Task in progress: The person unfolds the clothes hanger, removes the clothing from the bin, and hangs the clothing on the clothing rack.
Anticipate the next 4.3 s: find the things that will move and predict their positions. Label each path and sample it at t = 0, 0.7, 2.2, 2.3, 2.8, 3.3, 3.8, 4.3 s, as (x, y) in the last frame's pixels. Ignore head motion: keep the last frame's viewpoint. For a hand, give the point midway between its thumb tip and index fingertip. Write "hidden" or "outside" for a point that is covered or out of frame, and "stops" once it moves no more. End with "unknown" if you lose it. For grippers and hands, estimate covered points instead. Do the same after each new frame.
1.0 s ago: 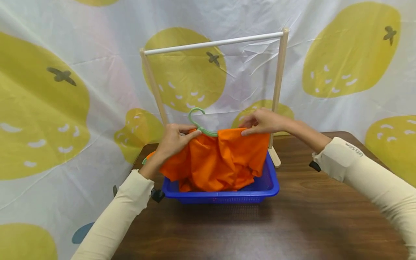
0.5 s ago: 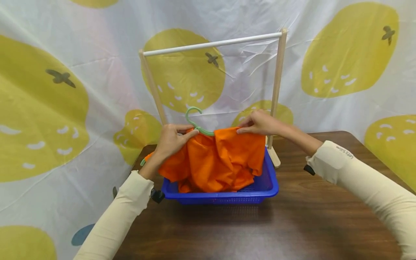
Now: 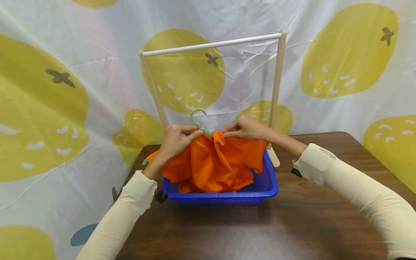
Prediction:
orange T-shirt: (213, 160) (212, 158) (212, 155) (212, 154) (211, 148) (209, 135) (210, 127) (212, 130)
green clothes hanger: (203, 130) (204, 126) (209, 121) (209, 121) (208, 110) (203, 82) (204, 62) (210, 69)
left hand: (204, 131) (207, 128) (175, 141) (174, 142) (171, 134) (168, 109) (170, 89) (176, 93)
right hand: (225, 136) (217, 132) (221, 124) (221, 124) (224, 113) (238, 115) (238, 129) (235, 136)

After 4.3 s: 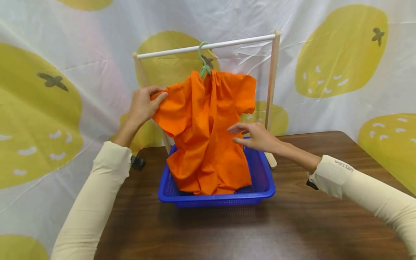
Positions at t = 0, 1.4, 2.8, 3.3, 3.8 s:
left hand: (172, 95) (175, 158) stops
right hand: (232, 136) (217, 164) (211, 173) (214, 177) (215, 158)

